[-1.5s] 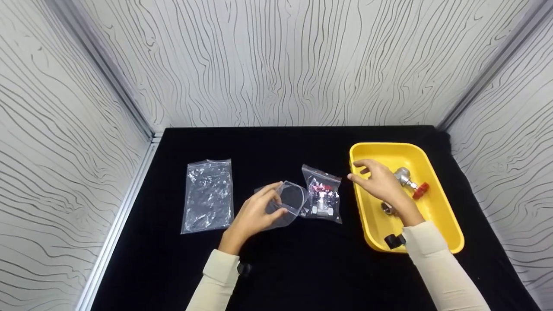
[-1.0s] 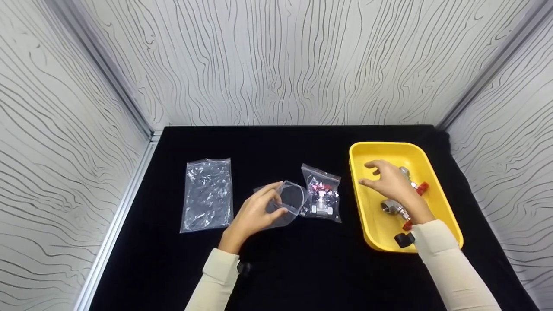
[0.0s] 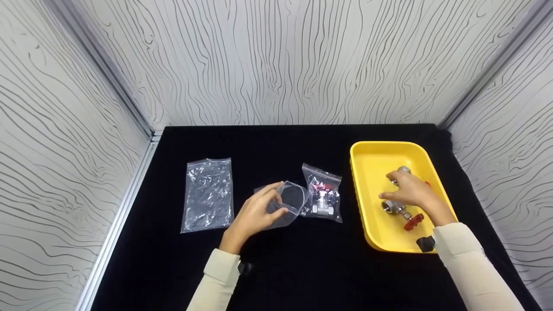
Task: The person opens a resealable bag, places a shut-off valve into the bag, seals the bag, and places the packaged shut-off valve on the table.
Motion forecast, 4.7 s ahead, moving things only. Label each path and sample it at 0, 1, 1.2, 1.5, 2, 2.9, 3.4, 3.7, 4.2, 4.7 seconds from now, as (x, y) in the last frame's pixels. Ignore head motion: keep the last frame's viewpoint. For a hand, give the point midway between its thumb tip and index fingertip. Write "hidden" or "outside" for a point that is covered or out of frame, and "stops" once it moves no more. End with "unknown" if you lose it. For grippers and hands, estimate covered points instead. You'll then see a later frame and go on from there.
steel shut-off valve with red handwheel: (401, 213) (401, 210) (401, 210) (400, 210) (400, 211) (402, 205) (403, 203) (402, 201) stops
right hand: (389, 193) (398, 209) (398, 214) (399, 216) (399, 216) (398, 216) (398, 213) (399, 209) stops

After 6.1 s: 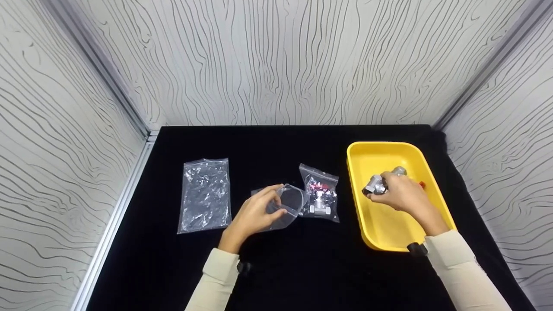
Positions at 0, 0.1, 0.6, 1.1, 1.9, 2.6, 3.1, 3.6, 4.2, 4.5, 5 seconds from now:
steel shut-off valve with red handwheel: (385, 189) (384, 189) (379, 188) (370, 187) (354, 184) (338, 184) (327, 188) (322, 195) (315, 202) (313, 206) (310, 208)
left hand: (289, 216) (289, 216) (289, 217) (289, 217) (291, 217) (292, 216) (293, 216) (294, 217) (295, 219) (296, 222) (298, 224)
right hand: (381, 199) (380, 198) (373, 196) (366, 195) (350, 194) (334, 193) (324, 197) (317, 204) (311, 211) (312, 217) (315, 214)

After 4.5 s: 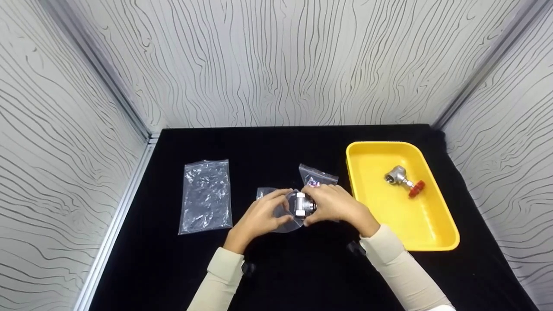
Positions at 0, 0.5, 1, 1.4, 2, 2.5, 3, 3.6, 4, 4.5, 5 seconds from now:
clear resealable plastic bag: (282, 210) (283, 213) (281, 216) (281, 217) (279, 222) (278, 223) (277, 223) (277, 224) stops
steel shut-off valve with red handwheel: (313, 206) (310, 208) (307, 212) (304, 214) (298, 213) (297, 214) (295, 215) (290, 216) stops
left hand: (296, 222) (297, 224) (302, 223) (301, 226) (300, 229) (300, 231) (300, 230) (299, 228) (297, 227) (294, 213) (292, 206)
right hand: (312, 217) (315, 213) (311, 219) (308, 219) (306, 219) (306, 221) (305, 219) (304, 218) (300, 223) (295, 224) (296, 225)

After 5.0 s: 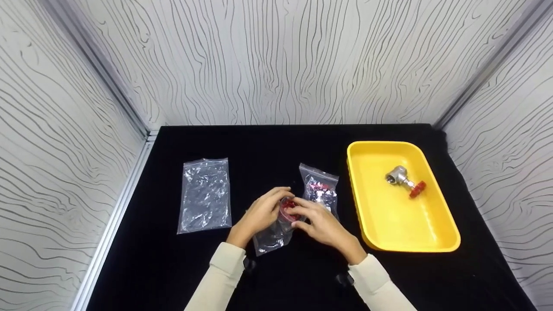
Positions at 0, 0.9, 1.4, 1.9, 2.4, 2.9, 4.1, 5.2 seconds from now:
clear resealable plastic bag: (276, 228) (276, 231) (277, 232) (277, 229) (278, 228) (278, 227) (283, 206) (282, 213)
steel shut-off valve with red handwheel: (287, 216) (284, 217) (284, 217) (282, 219) (281, 220) (279, 224) (284, 211) (285, 218)
left hand: (292, 207) (284, 212) (280, 211) (277, 208) (277, 208) (273, 206) stops
right hand: (296, 226) (298, 222) (301, 219) (303, 213) (305, 211) (307, 208) (309, 201) (300, 210)

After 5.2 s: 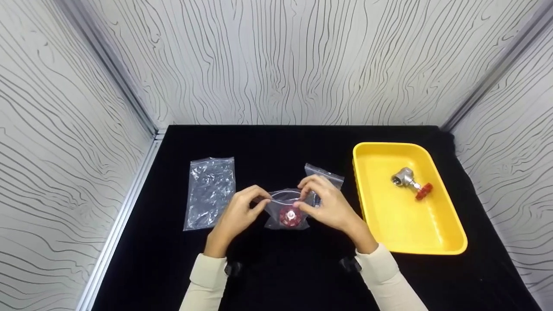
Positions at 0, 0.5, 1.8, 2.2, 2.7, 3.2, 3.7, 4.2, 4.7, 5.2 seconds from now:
left hand: (277, 207) (274, 206) (274, 205) (275, 205) (275, 207) (275, 205) (280, 205) (282, 204) (285, 205) (291, 205)
right hand: (305, 209) (296, 208) (278, 204) (280, 204) (281, 204) (284, 204) (285, 204) (294, 203) (293, 204) (298, 206)

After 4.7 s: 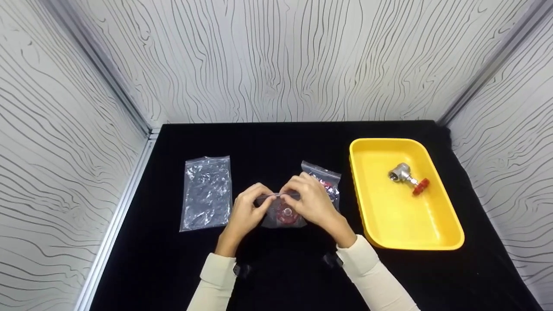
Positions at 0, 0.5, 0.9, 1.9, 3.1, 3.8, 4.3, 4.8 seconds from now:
right hand: (290, 203) (295, 205) (295, 204) (303, 204) (314, 205) (314, 204) (302, 214) (299, 219)

